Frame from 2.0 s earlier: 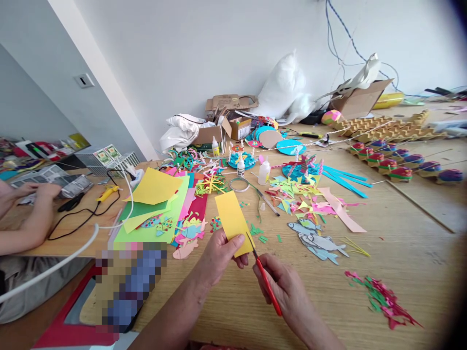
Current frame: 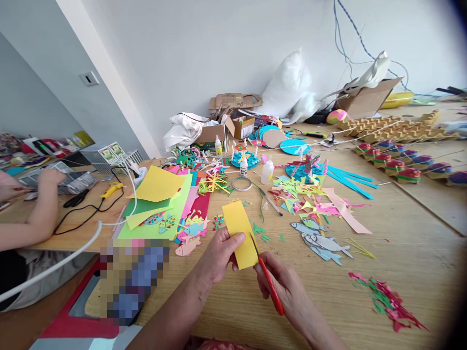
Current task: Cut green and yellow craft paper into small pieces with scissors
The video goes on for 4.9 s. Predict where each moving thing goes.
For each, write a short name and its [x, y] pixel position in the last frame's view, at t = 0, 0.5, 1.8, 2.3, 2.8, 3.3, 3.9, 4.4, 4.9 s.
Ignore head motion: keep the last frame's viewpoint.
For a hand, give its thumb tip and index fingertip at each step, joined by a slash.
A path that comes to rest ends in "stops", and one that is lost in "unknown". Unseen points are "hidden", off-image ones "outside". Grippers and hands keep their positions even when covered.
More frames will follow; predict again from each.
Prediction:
yellow paper rectangle: [240, 234] [243, 235] [245, 247] [248, 252] [250, 258] [253, 264] [254, 272] [256, 279] [256, 281]
left hand: [248, 234]/[248, 242] [251, 235]/[249, 242] [250, 239]/[249, 247] [248, 236]/[247, 246] [250, 241]/[250, 249] [251, 240]/[250, 248] [252, 246]/[252, 254] [254, 252]/[255, 258] [252, 254]/[257, 260]

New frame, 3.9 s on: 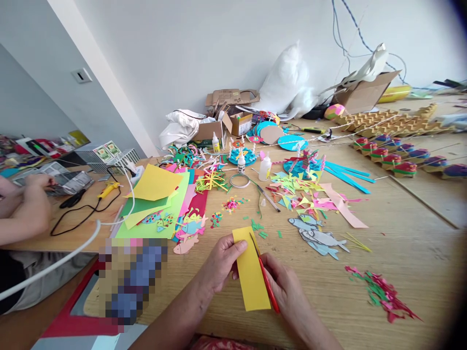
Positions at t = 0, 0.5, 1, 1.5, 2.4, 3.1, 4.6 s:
yellow paper rectangle: [251, 268] [253, 276] [253, 278] [247, 269] [207, 175] [219, 182] [231, 210]
red-handled scissors: [263, 270] [264, 273] [263, 274] [268, 275] [272, 276] [281, 264] [269, 277]
left hand: [249, 243]/[250, 251] [251, 249]/[252, 254] [249, 251]/[254, 257] [241, 247]/[252, 243] [202, 165]/[208, 163] [216, 170]/[216, 171] [250, 230]/[252, 236]
right hand: [255, 263]/[258, 278] [255, 264]/[256, 278] [255, 266]/[255, 280] [255, 263]/[257, 284] [265, 267]/[268, 281] [267, 260]/[270, 264] [258, 265]/[267, 281]

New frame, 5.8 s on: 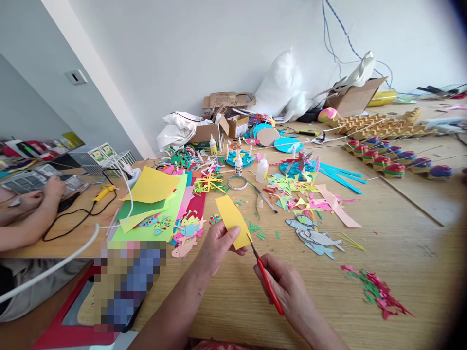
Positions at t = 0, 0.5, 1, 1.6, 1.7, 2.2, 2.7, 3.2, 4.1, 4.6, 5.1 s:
yellow paper rectangle: [233, 222] [236, 224] [235, 225] [240, 231] [240, 231] [240, 234] [242, 237] [241, 238] [243, 246] [247, 253] [244, 255]
left hand: [242, 227]/[244, 232] [245, 232]/[245, 239] [244, 231]/[243, 238] [250, 239]/[251, 246] [250, 239]/[251, 246] [244, 231]/[244, 237] [247, 235]/[248, 242] [247, 236]/[248, 243] [243, 233]/[244, 239] [247, 238]/[250, 245] [242, 235]/[242, 242]

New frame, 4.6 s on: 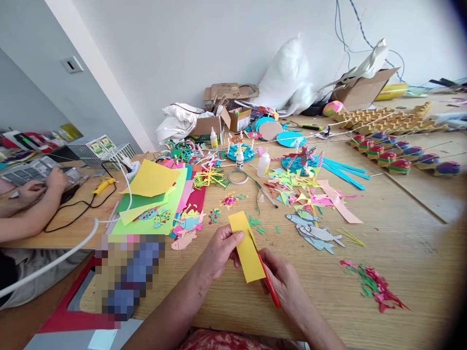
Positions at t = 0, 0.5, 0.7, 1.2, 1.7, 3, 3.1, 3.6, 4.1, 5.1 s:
yellow paper rectangle: [247, 247] [244, 249] [247, 255] [248, 258] [250, 263] [245, 272] [238, 268] [252, 260] [259, 264] [277, 255]
red-handled scissors: [263, 268] [261, 269] [262, 268] [261, 268] [261, 267] [262, 269] [265, 269] [270, 262] [272, 267] [294, 261]
thin yellow paper strip: hidden hidden hidden hidden hidden [231, 231] [231, 230] [237, 243] [236, 241] [243, 248]
left hand: [247, 232]/[250, 239] [242, 229]/[242, 236] [245, 233]/[246, 240] [247, 236]/[248, 242] [248, 239]/[248, 247] [242, 252]/[244, 257] [234, 247]/[239, 249] [236, 231]/[242, 233] [226, 223]/[228, 222] [240, 243]/[244, 247]
right hand: [254, 258]/[255, 273] [252, 259]/[254, 275] [252, 258]/[252, 273] [252, 258]/[251, 272] [253, 259]/[251, 273] [253, 261]/[260, 279] [255, 261]/[263, 277] [254, 268]/[261, 263] [264, 272]/[265, 269] [277, 260]/[280, 256]

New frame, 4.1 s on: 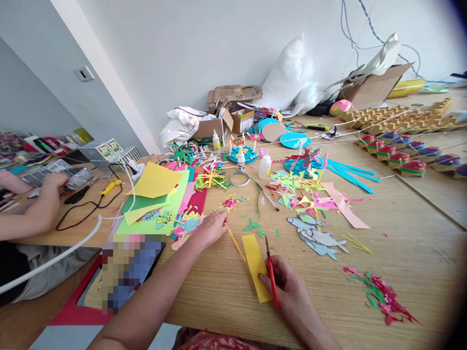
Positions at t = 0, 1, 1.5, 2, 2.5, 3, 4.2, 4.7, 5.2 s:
yellow paper rectangle: [257, 267] [275, 259] [270, 261] [266, 259] [283, 250] [264, 241] [245, 216] [229, 207] [230, 207]
red-handled scissors: [271, 271] [292, 266] [286, 268] [281, 265] [301, 261] [290, 258] [272, 240] [268, 268] [262, 270]
thin yellow paper strip: [236, 243] [242, 251] hidden hidden hidden hidden hidden hidden hidden
left hand: [226, 226]/[228, 224] [239, 245]/[243, 250] [218, 190]/[221, 195] [223, 180]/[228, 180] [266, 247]/[260, 234] [260, 238]/[255, 245] [257, 238]/[255, 241] [243, 227]/[241, 229] [247, 228]/[246, 229]
right hand: [262, 276]/[263, 273] [275, 264]/[278, 260] [271, 264]/[275, 264] [266, 263]/[268, 261] [278, 260]/[285, 252] [269, 260]/[277, 251] [255, 242]/[262, 240] [258, 261]/[263, 271] [253, 258]/[260, 273]

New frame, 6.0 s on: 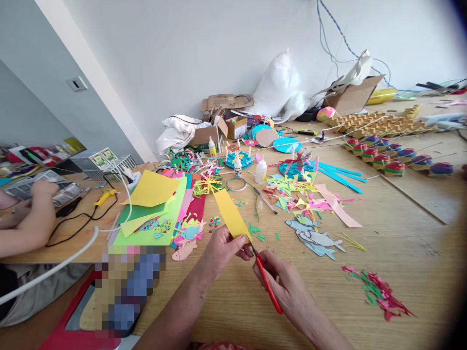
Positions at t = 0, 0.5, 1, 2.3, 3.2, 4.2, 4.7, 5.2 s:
yellow paper rectangle: [233, 217] [233, 218] [233, 220] [241, 232] [244, 240] [250, 249] [249, 250] [251, 257]
left hand: [251, 237]/[251, 241] [252, 238]/[253, 245] [245, 233]/[247, 240] [249, 238]/[249, 244] [252, 247]/[255, 253] [253, 243]/[256, 251] [252, 245]/[255, 252] [253, 250]/[257, 259]

